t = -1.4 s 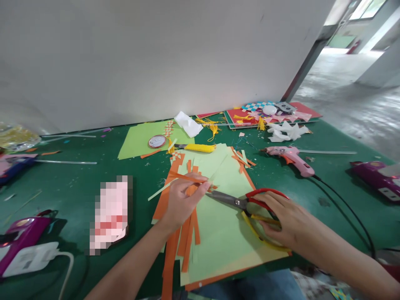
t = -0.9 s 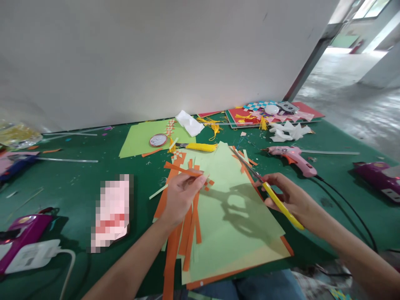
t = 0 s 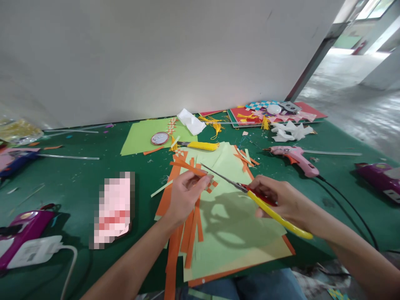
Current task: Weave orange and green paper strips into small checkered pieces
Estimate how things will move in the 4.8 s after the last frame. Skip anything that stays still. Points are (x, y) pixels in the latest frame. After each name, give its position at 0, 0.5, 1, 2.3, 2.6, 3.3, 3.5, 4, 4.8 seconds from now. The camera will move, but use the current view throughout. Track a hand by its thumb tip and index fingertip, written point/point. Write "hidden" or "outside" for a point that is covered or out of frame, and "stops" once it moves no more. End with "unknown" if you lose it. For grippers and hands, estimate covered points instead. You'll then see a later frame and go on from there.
scissors with red and yellow handles: (258, 197) (256, 198) (254, 198) (290, 190) (275, 192) (265, 191) (265, 191) (263, 191) (267, 198)
orange and green checkered woven piece: (210, 184) (210, 185) (211, 185) (209, 181) (213, 185) (215, 187) (215, 187) (215, 187) (205, 174)
left hand: (208, 177)/(209, 180) (209, 177)/(210, 180) (209, 177)/(209, 182) (217, 178)/(214, 180) (219, 180)/(218, 187) (221, 182)/(220, 187) (221, 182)/(220, 188) (221, 181)/(220, 187) (203, 165)/(208, 173)
right hand: (247, 212)/(252, 198) (245, 211)/(250, 198) (243, 210)/(248, 197) (291, 212)/(276, 186) (274, 210)/(267, 189) (262, 209)/(258, 191) (262, 208)/(258, 191) (260, 204)/(259, 192) (268, 212)/(260, 191)

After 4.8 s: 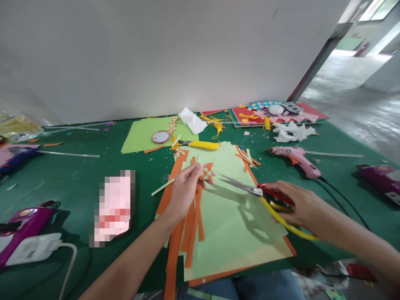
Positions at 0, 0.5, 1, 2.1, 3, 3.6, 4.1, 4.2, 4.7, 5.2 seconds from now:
scissors with red and yellow handles: (269, 198) (264, 221) stops
orange and green checkered woven piece: (207, 173) (212, 176) (215, 182) (212, 191) stops
bunch of short orange and green paper offcuts: (247, 157) (247, 157) (245, 155) (242, 159) (216, 183) (205, 189) (182, 184) stops
left hand: (205, 164)/(210, 172) (213, 172)/(214, 176) (219, 180)/(220, 180) (207, 172)/(212, 168) (210, 169)/(220, 175) (214, 173)/(213, 181) (185, 157)/(180, 172) (185, 158)/(181, 172) (188, 160)/(183, 172) (188, 160)/(183, 172)
right hand: (270, 212)/(261, 191) (257, 179)/(257, 172) (252, 160)/(246, 161) (248, 164)/(243, 163) (226, 177)/(220, 177) (225, 173)/(216, 180) (210, 175)/(210, 163) (212, 174)/(210, 167) (218, 168)/(212, 170) (221, 168)/(209, 167)

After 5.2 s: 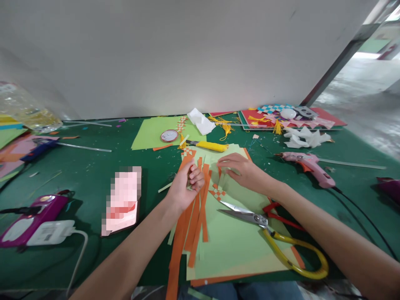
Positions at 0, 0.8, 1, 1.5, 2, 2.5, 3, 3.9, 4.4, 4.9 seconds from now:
bunch of short orange and green paper offcuts: (190, 182) (190, 182) (196, 185) (211, 196) (191, 184) (195, 184) hidden hidden hidden hidden
left hand: (196, 160)/(190, 171) (194, 160)/(193, 168) (202, 162)/(201, 169) (221, 168)/(222, 186) (200, 157)/(194, 174) (205, 159)/(197, 173) (176, 148)/(175, 152) (168, 148)/(166, 150) (181, 134)/(178, 136) (186, 142)/(184, 137)
right hand: (228, 170)/(216, 167) (233, 175)/(231, 181) (233, 172)/(233, 174) (218, 185)/(214, 193) (229, 176)/(226, 175) (230, 177)/(231, 180) (232, 177)/(230, 181) stops

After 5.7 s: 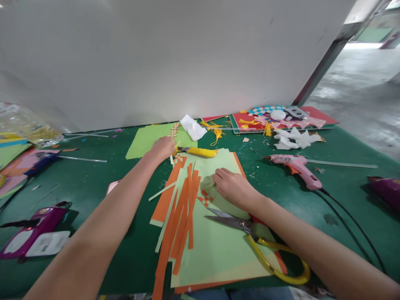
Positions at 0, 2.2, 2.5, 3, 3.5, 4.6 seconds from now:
left hand: (174, 149)/(173, 152) (198, 243)/(203, 252) (195, 190)/(199, 186) (186, 182)/(195, 179) (184, 256)/(189, 257) (173, 181)/(177, 183)
right hand: (218, 182)/(217, 185) (215, 181)/(213, 182) (214, 184)/(211, 185) (214, 185)/(212, 187) (214, 186)/(213, 188) (184, 175)/(184, 178)

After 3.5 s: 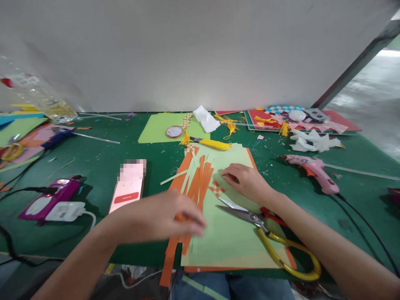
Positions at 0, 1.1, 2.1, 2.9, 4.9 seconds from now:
left hand: (202, 235)/(206, 237) (186, 167)/(189, 170) (194, 168)/(197, 167) (181, 164)/(186, 151) (203, 176)/(208, 165)
right hand: (227, 176)/(224, 179) (197, 163)/(196, 166) (214, 218)/(203, 209) (239, 209)/(237, 208) unknown

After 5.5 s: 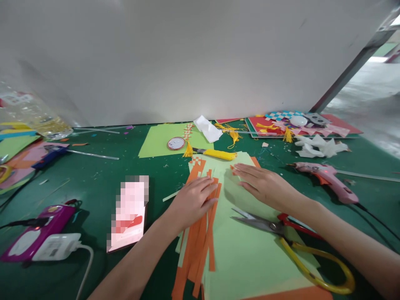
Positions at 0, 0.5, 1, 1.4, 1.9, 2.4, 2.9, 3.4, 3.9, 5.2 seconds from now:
bunch of long orange and green paper strips: (196, 231) (195, 236) (194, 245) (193, 245) (194, 247) (194, 250) (196, 255) stops
pale green paper strip: hidden hidden hidden hidden hidden (226, 208) (230, 214) (227, 216) (236, 205) (244, 204)
left hand: (217, 199)/(219, 185) (222, 201)/(213, 193) (218, 203)/(217, 204) (216, 200)/(215, 204) (218, 200)/(218, 200) (224, 206)/(224, 206) (237, 216)/(231, 218) (237, 203)/(236, 214) (240, 208)/(234, 212) (245, 218)/(239, 225)
right hand: (241, 183)/(232, 173) (236, 196)/(227, 189) (238, 193)/(231, 193) (238, 194)/(229, 191) (237, 196)/(226, 193) (237, 196)/(231, 196) (238, 195)/(237, 199) (242, 195)/(234, 193) (238, 194)/(245, 196) (255, 176)/(257, 185)

